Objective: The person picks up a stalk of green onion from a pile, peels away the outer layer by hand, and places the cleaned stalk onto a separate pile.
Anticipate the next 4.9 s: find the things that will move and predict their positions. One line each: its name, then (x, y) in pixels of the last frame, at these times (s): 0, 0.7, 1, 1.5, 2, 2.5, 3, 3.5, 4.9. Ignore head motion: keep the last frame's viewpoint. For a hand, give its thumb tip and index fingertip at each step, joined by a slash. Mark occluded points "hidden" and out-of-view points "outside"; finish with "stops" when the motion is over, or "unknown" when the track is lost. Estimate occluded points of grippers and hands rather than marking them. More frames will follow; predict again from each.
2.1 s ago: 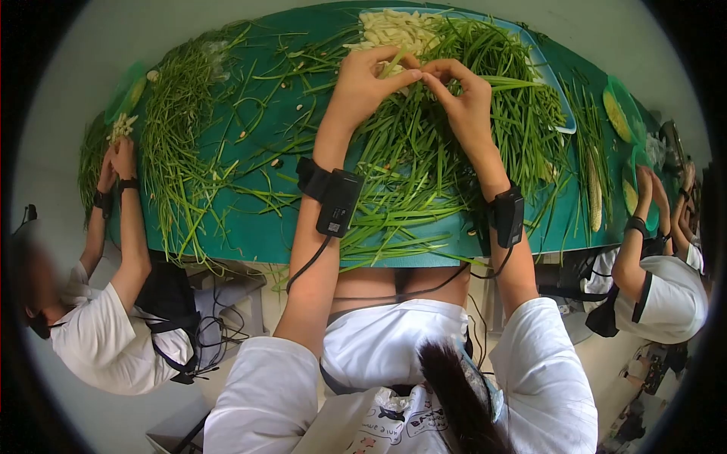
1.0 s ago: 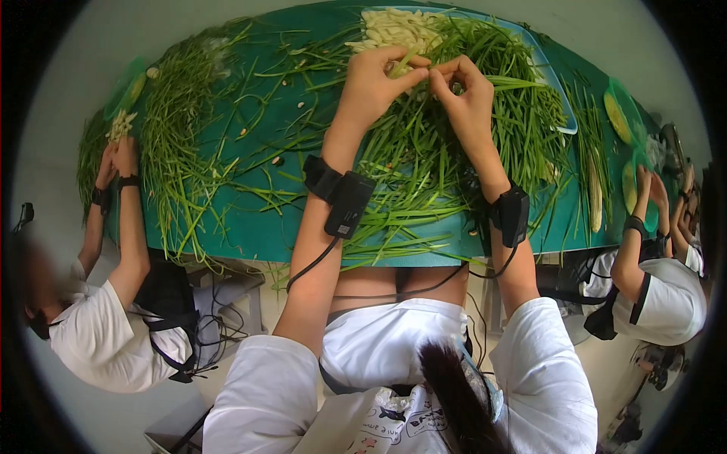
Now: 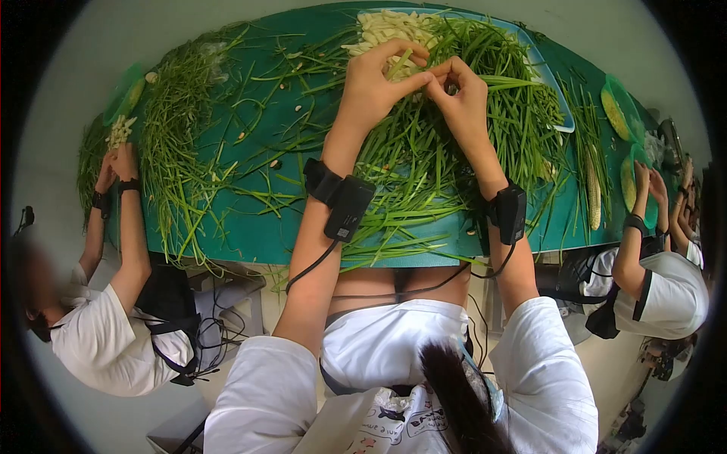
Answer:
pale green onion stalk: (403, 60) (407, 63) (408, 64) (403, 59) (401, 58) (405, 60) (402, 61) (405, 60) (389, 55)
left hand: (428, 76)/(421, 54) (429, 76)/(423, 56) (430, 77)/(424, 59) (414, 56)/(420, 66) (421, 60)/(429, 64) (424, 60)/(432, 66) (421, 58)/(428, 72) (424, 61)/(431, 66) (399, 49)/(403, 57)

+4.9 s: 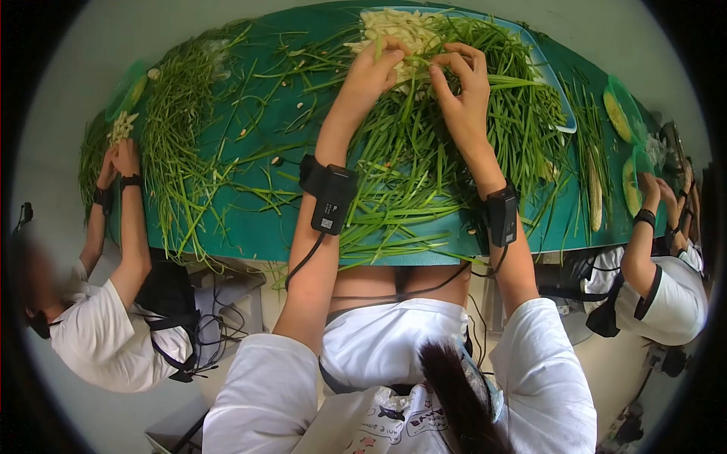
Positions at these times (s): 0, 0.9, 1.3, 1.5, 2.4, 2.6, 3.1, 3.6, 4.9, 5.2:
curled pale onion peel: hidden (467, 70) (473, 63) (468, 65) (453, 85) (456, 84) (455, 87) (458, 87) (463, 82) (465, 82)
left hand: (401, 47)/(406, 55) (419, 68)/(420, 69) (417, 76)/(419, 72) (417, 75)/(416, 67) (416, 69)/(413, 59) (420, 68)/(421, 60) (415, 69)/(413, 63) (416, 67)/(416, 60) (423, 70)/(423, 59) (420, 71)/(418, 64)

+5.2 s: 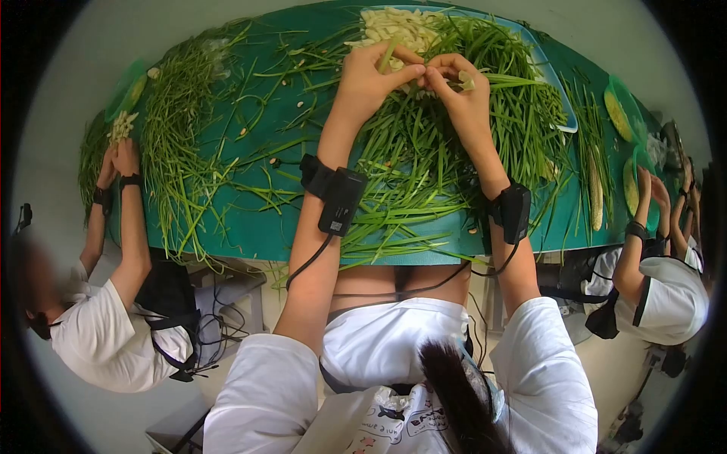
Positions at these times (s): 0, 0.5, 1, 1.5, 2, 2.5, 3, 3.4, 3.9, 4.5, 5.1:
pale green onion stalk: (390, 56) (393, 57) (392, 57) (393, 55) (413, 57) (410, 55) (415, 57) (410, 54) (417, 55) (415, 61) (411, 63)
right hand: (428, 69)/(428, 70) (429, 70)/(427, 70) (426, 70)/(426, 70) (427, 71)/(427, 71) (428, 70)/(428, 70) (435, 67)/(435, 68) (440, 66)/(442, 67) (439, 65)/(441, 65) (444, 63)/(443, 56) (433, 67)/(439, 60) (426, 72)/(431, 69)

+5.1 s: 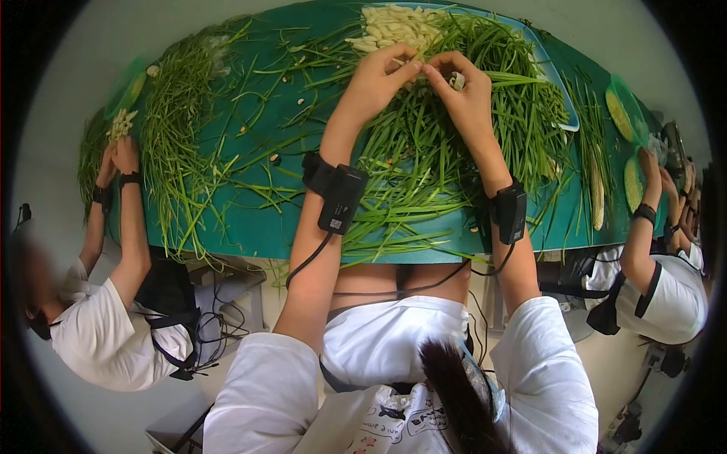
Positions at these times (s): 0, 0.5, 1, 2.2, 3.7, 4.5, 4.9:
curled pale onion peel: (457, 81) (457, 81) (459, 80) (460, 77) (469, 72) stops
left hand: (422, 66)/(418, 60) (423, 67)/(416, 50) (426, 64)/(415, 54) (423, 66)/(420, 58) (430, 68)/(434, 57) (425, 74)/(437, 57) (429, 74)/(444, 44)
right hand: (428, 69)/(434, 67) (426, 70)/(430, 66) (426, 72)/(431, 67) (427, 67)/(430, 66) (440, 64)/(444, 73) stops

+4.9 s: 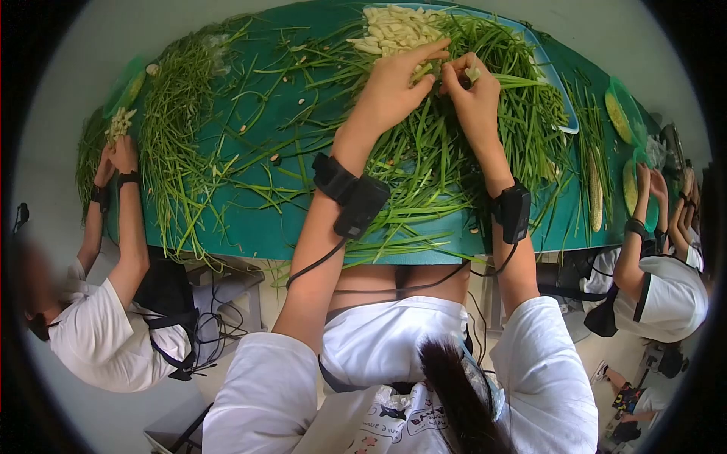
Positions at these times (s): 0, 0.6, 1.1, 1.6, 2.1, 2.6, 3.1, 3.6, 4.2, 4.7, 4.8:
pale green onion stalk: (423, 72) (424, 72) (425, 71) (412, 65) (411, 62) (412, 61) (411, 61) (409, 59) (414, 62) (405, 60) (404, 60)
curled pale onion peel: (471, 74) (470, 74) (471, 72) (459, 79) (451, 84) (455, 83) (459, 81) (459, 84) (460, 81) (454, 81) (453, 81)
left hand: (432, 76)/(447, 46) (431, 81)/(449, 53) (428, 82)/(441, 62) (432, 64)/(427, 54) (427, 64)/(418, 60) (432, 65)/(424, 61) (429, 64)/(421, 62) (425, 61)/(421, 58) (431, 62)/(423, 59) (428, 58)/(419, 58) (423, 54)/(417, 58)
right hand: (445, 65)/(449, 72) (444, 65)/(449, 71) (448, 67)/(453, 72) (433, 68)/(437, 72) (429, 70)/(439, 63) (432, 72)/(441, 52) (435, 69)/(447, 59) (431, 70)/(445, 59) (432, 68)/(446, 53) (428, 72)/(433, 58) (429, 73)/(432, 61)

